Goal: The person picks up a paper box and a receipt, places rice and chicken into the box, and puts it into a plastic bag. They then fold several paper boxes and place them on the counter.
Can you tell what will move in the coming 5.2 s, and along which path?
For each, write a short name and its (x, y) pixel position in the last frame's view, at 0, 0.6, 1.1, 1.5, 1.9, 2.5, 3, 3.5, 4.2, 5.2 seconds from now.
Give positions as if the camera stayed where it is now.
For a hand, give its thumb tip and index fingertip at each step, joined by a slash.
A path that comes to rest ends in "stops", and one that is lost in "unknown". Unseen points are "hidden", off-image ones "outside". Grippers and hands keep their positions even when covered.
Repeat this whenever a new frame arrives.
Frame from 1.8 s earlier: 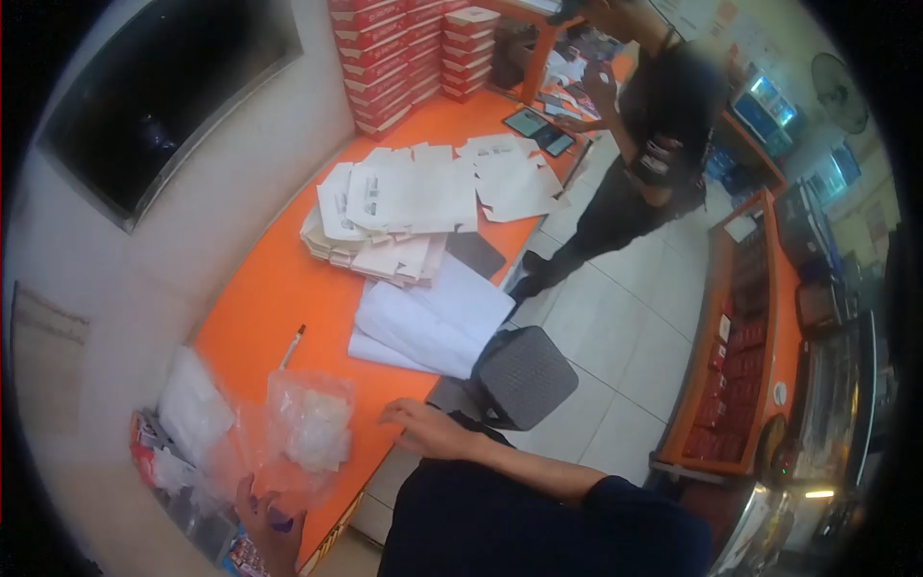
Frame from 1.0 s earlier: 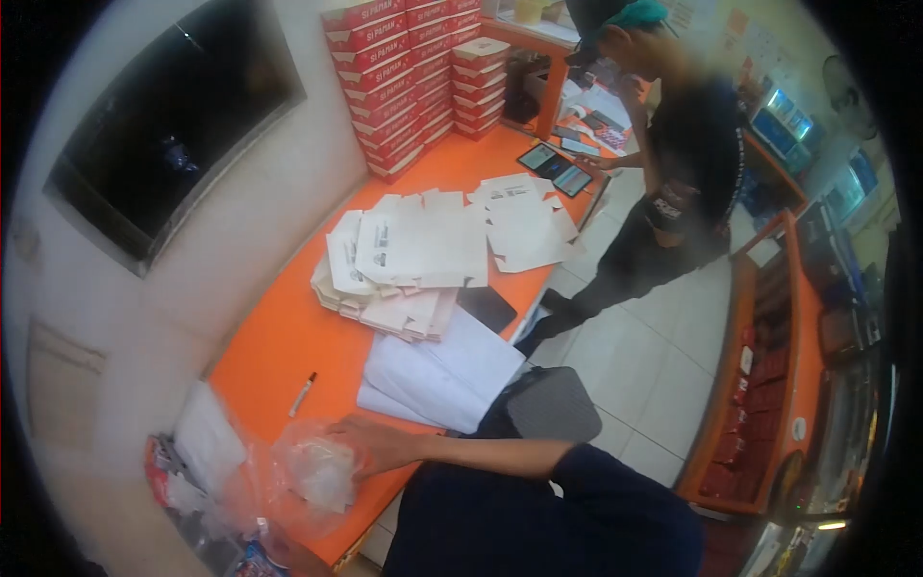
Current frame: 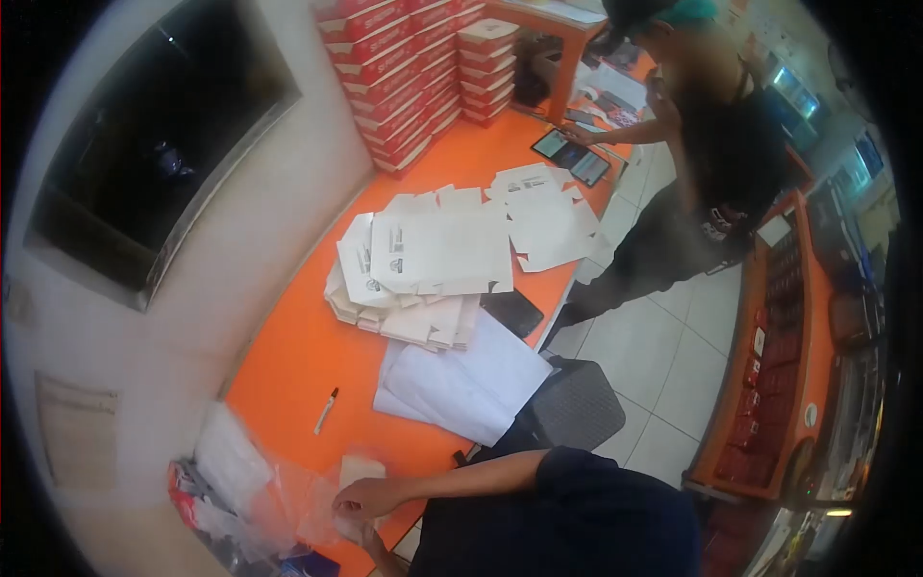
paper food box in clear plastic bag: (359, 485) (362, 489) (354, 484) (353, 498) (356, 487) (392, 453) (398, 424) (425, 459) (444, 390) (441, 369)
left hand: (378, 498)/(321, 493) (370, 484)/(317, 483) (365, 489)/(318, 487) (367, 497)/(323, 493) (367, 482)/(326, 477) (382, 461)/(346, 456) (406, 451)/(383, 444) (412, 409)/(417, 389) (421, 392)/(418, 381) (439, 401)/(414, 400)
right hand: (348, 518)/(337, 511) (384, 482)/(348, 463) (378, 484)/(339, 451) (357, 508)/(349, 498) (379, 510)/(344, 492) (406, 481)/(376, 455) (406, 457)/(389, 439) (435, 451)/(430, 446) (434, 404)/(430, 398) (438, 379)/(437, 376)

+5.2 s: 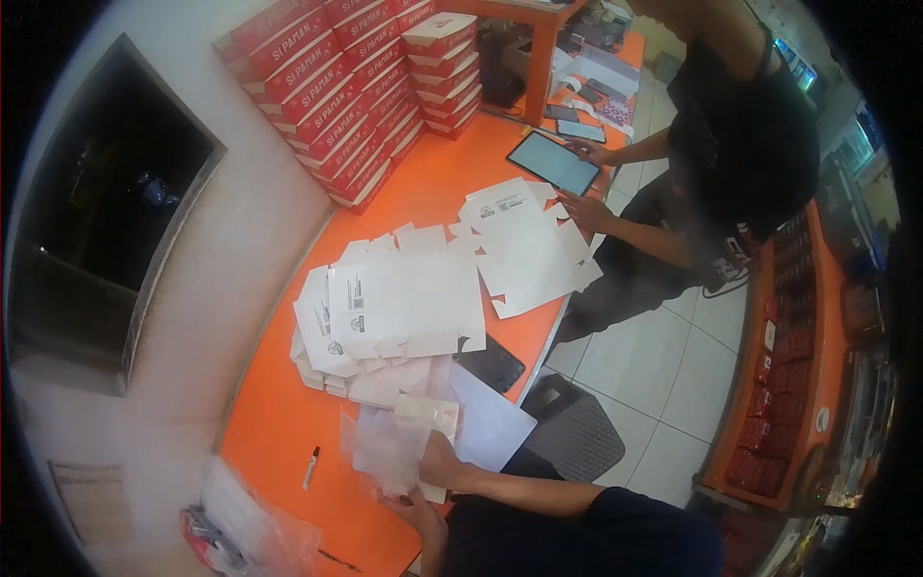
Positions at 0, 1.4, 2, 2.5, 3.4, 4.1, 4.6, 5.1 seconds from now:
paper food box in clear plastic bag: (411, 440) (438, 454) (423, 454) (443, 430) (447, 498) (424, 401) (421, 411) (394, 478)
left hand: (406, 482)/(384, 477) (379, 477)/(377, 463) (410, 425)/(405, 418) (403, 439)/(397, 430) (402, 440)/(405, 428) (399, 387)/(391, 380) (390, 405)/(382, 402) (383, 497)/(379, 497)
right hand: (404, 459)/(404, 454) (426, 475)/(419, 463) (424, 483)/(412, 477) (429, 446)/(418, 425) (455, 519)/(451, 516) (431, 434)/(416, 424) (424, 438)/(414, 424) (384, 490)/(383, 491)

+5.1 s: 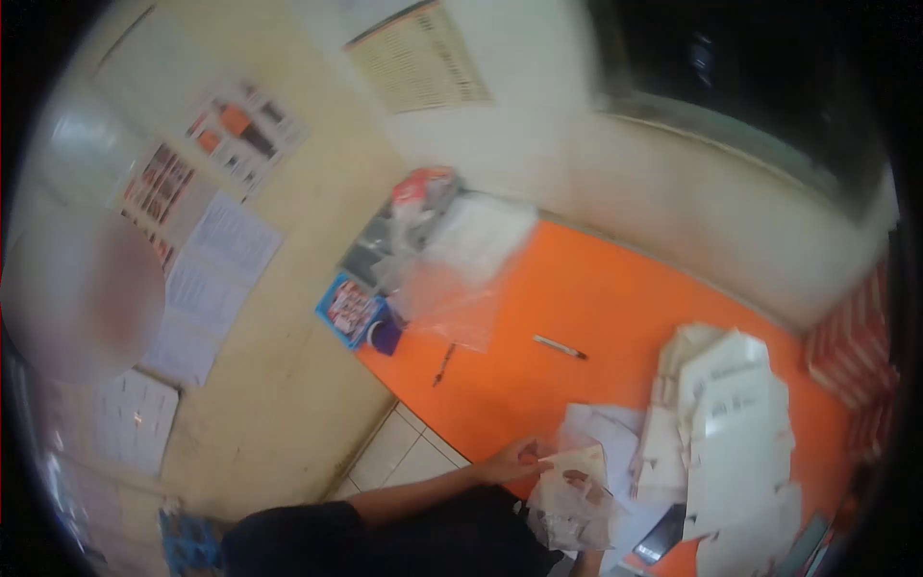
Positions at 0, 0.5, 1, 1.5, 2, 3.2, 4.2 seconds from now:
paper food box in clear plastic bag: (574, 488) (439, 409) (393, 343) (411, 346) (404, 344) (427, 364) (500, 421)
left hand: (545, 467)/(542, 457) (393, 374)/(399, 364) (406, 369)/(410, 359) (400, 358)/(410, 355) (393, 350)/(405, 345) (414, 369)/(421, 363) (472, 421)/(477, 427)
right hand: (566, 487)/(560, 479) (430, 410)/(430, 395) (388, 335)/(376, 311) (414, 251)/(418, 251) (393, 239)/(396, 236) (453, 375)/(457, 367) (482, 448)/(487, 440)

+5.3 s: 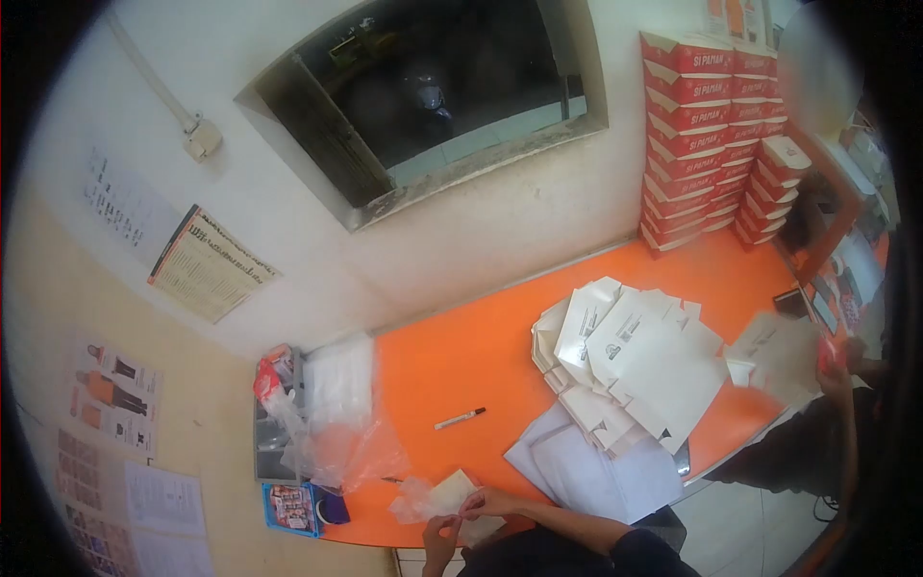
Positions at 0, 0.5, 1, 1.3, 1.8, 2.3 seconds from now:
paper food box in clear plastic bag: (456, 505) (455, 504) (456, 506) (454, 500) (468, 504) (462, 437)
left hand: (460, 521)/(455, 518) (459, 521)/(456, 517) (464, 526)/(447, 510) (457, 519)/(453, 518) (467, 515)/(457, 505) (437, 427)/(433, 413)
right hand: (465, 517)/(460, 516) (467, 519)/(461, 516) (464, 519)/(459, 517) (468, 520)/(470, 518) (490, 498)/(489, 495) (599, 493)/(602, 483)

